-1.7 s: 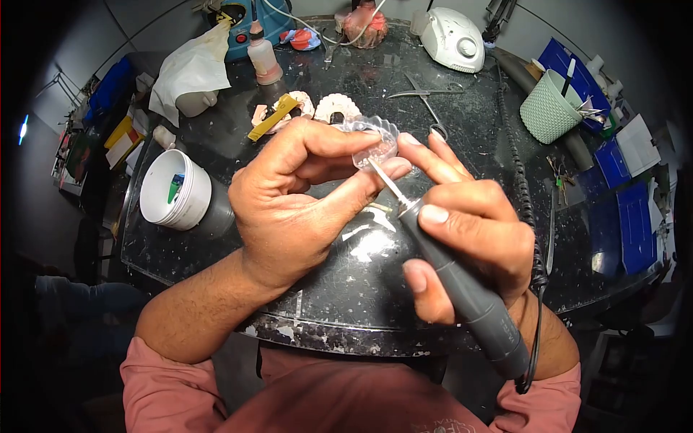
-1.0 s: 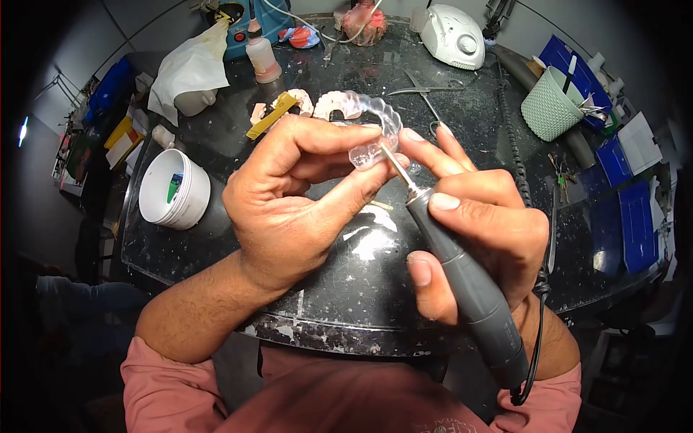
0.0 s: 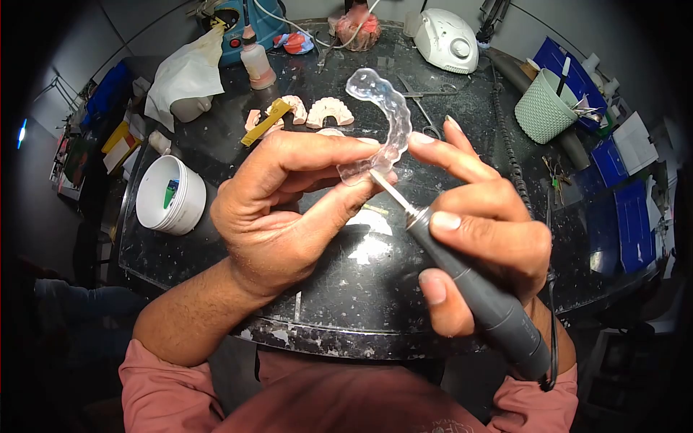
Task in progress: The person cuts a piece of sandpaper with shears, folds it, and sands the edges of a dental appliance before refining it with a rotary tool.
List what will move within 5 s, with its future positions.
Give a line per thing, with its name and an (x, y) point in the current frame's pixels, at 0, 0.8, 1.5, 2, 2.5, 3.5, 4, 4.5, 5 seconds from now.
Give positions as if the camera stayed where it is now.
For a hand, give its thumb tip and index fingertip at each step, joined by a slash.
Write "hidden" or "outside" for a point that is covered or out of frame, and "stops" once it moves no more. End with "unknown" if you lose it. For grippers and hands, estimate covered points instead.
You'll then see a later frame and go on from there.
clear plastic dental aligner: (397, 126) (413, 131) (395, 140) (389, 136) (381, 144) (370, 159) (367, 159) (379, 133) (397, 127)
gray rotary tool handpiece: (480, 283) (497, 285) (498, 286) (480, 293) (465, 300) (447, 307) (452, 295) (461, 301) (502, 282)
left hand: (361, 187)/(353, 149) (369, 187)/(371, 151) (372, 198)/(363, 158) (366, 197)/(357, 159) (368, 196)/(350, 161) (359, 189)/(346, 164) (361, 184)/(348, 159) (362, 184)/(345, 150) (366, 188)/(359, 151)

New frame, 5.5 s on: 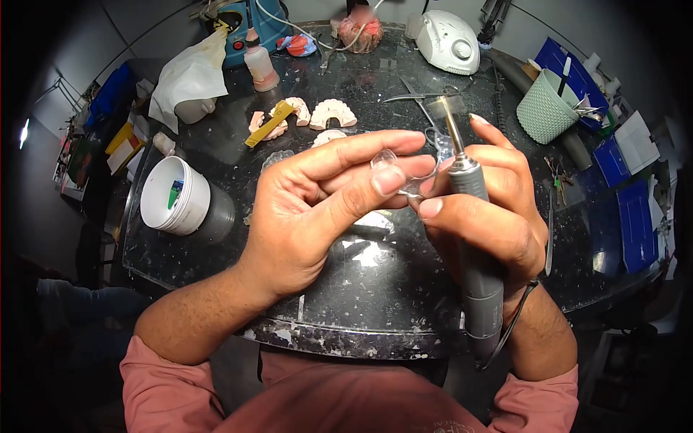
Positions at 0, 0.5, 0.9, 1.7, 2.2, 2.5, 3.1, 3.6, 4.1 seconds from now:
clear plastic dental aligner: (417, 176) (417, 172) (399, 149) (404, 146) (406, 149) (406, 146) (407, 153) (419, 157) (414, 180)
gray rotary tool handpiece: (479, 249) (497, 245) (487, 257) (498, 259) (493, 263) (491, 267) (492, 269) (535, 226) (511, 242)
left hand: (399, 186)/(410, 141) (392, 182)/(395, 133) (373, 170)/(359, 124) (372, 187)/(366, 134) (374, 185)/(361, 139) (373, 185)/(357, 140) (379, 194)/(359, 152) (388, 192)/(371, 145) (395, 198)/(392, 139)
right hand: (419, 206)/(440, 212) (423, 227)/(460, 191) (427, 229)/(463, 181) (440, 229)/(477, 181) (428, 235)/(472, 184) (430, 241)/(470, 192) (422, 243)/(462, 194) (468, 178)/(490, 125) (426, 202)/(477, 169)

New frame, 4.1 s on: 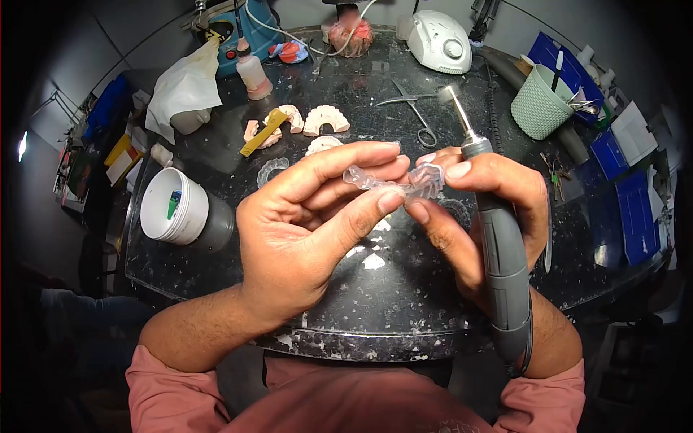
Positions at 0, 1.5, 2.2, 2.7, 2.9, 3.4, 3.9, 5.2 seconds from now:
clear plastic dental aligner: (403, 185) (414, 170) (402, 171) (391, 147) (384, 146) (384, 145) (383, 146) (395, 148)
gray rotary tool handpiece: (502, 244) (513, 228) (504, 219) (480, 264) (469, 271) (455, 286) (455, 286) (473, 288)
left hand: (384, 203)/(380, 145) (382, 199)/(388, 149) (374, 200)/(378, 171) (374, 206)/(357, 163) (369, 208)/(360, 181) (371, 205)/(365, 177) (371, 206)/(362, 179) (377, 224)/(364, 182)
right hand: (417, 206)/(463, 172) (430, 189)/(457, 141) (428, 189)/(442, 138) (411, 248)/(440, 196) (404, 252)/(432, 204) (388, 276)/(410, 218) (386, 273)/(419, 215) (398, 285)/(439, 231)

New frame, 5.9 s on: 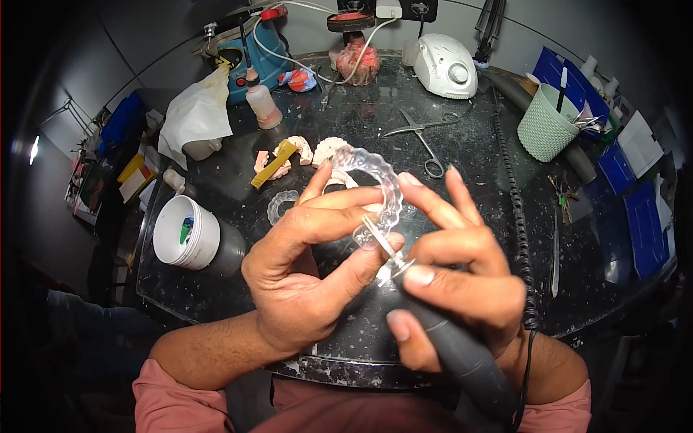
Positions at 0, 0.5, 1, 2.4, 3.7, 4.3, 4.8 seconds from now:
clear plastic dental aligner: (389, 191) (386, 194) (387, 194) (385, 194) (430, 215) (398, 225) (394, 227)
gray rotary tool handpiece: (455, 338) (457, 337) (459, 344) (456, 339) (532, 253) (497, 273) (470, 323)
left hand: (381, 257)/(364, 226) (377, 250)/(365, 228) (382, 254)/(368, 227) (382, 256)/(368, 228) (398, 284)/(395, 234) (388, 248)/(406, 204) (383, 254)/(396, 201)
right hand: (396, 313)/(414, 277) (396, 318)/(421, 280) (397, 321)/(427, 285) (396, 320)/(412, 285) (443, 228)/(474, 172) (406, 261)/(441, 205) (408, 304)/(439, 260)

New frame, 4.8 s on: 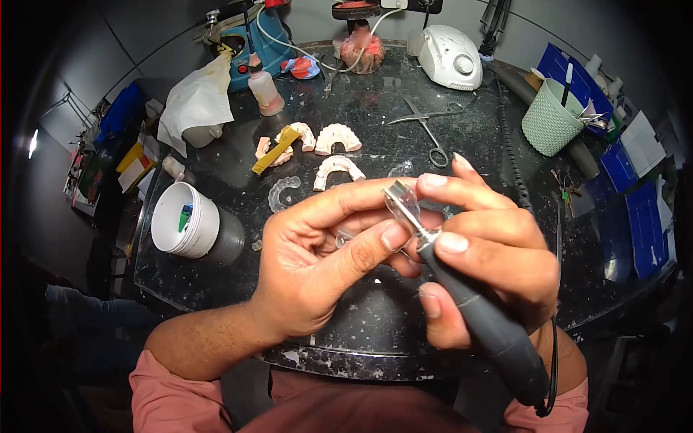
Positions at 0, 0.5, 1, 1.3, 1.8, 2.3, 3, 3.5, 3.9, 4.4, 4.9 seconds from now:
clear plastic dental aligner: (403, 212) (393, 208) (396, 205) (398, 205) (400, 212) (400, 212) (394, 225) (406, 199) (402, 200) (403, 197) (385, 193)
gray rotary tool handpiece: (483, 312) (485, 310) (498, 313) (502, 307) (509, 309) (505, 308) (513, 285) (482, 300) (468, 308) (473, 308) (477, 305)
left hand: (391, 239)/(404, 186) (386, 224)/(399, 171) (385, 227)/(400, 180) (385, 227)/(399, 183) (386, 235)/(401, 189) (384, 232)/(399, 187) (385, 222)/(376, 184) (376, 218)/(358, 193) (376, 218)/(365, 200) (376, 216)/(358, 198) (364, 212)/(355, 177)
right hand: (416, 292)/(453, 244) (416, 290)/(449, 247) (428, 300)/(457, 242) (429, 301)/(451, 250) (439, 302)/(462, 249) (435, 302)/(460, 249) (444, 288)/(464, 200) (422, 275)/(454, 233) (404, 293)/(425, 250) (405, 293)/(433, 248) (407, 285)/(441, 240)

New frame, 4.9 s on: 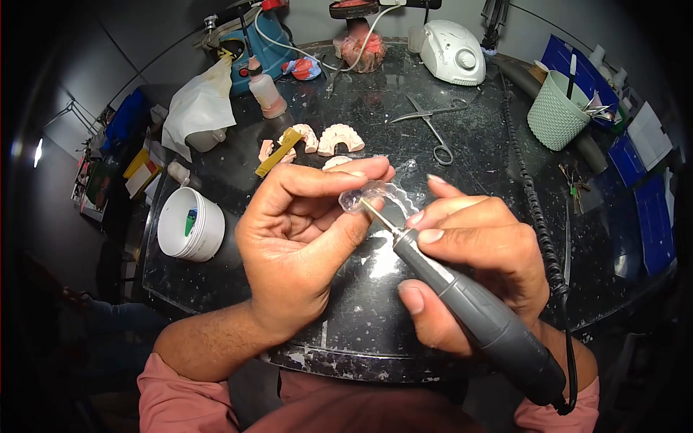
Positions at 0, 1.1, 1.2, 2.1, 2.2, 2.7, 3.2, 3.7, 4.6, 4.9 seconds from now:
gray rotary tool handpiece: (479, 310) (490, 303) (496, 298) (481, 310) (483, 309) (488, 307) stops
left hand: (364, 214)/(352, 179) (370, 223)/(351, 193) (367, 223)/(350, 195) (365, 219)/(351, 193) (365, 220)/(351, 194) (367, 218)/(346, 192) (368, 219)/(344, 193) (364, 223)/(341, 200) (365, 222)/(343, 200) (364, 220)/(339, 196)
right hand: (407, 289)/(440, 243) (417, 298)/(451, 239) (422, 298)/(459, 231) (402, 307)/(437, 254) (404, 306)/(436, 252) (408, 310)/(445, 252) (413, 291)/(454, 236) (412, 302)/(444, 249) (410, 293)/(446, 239) (410, 304)/(444, 249)

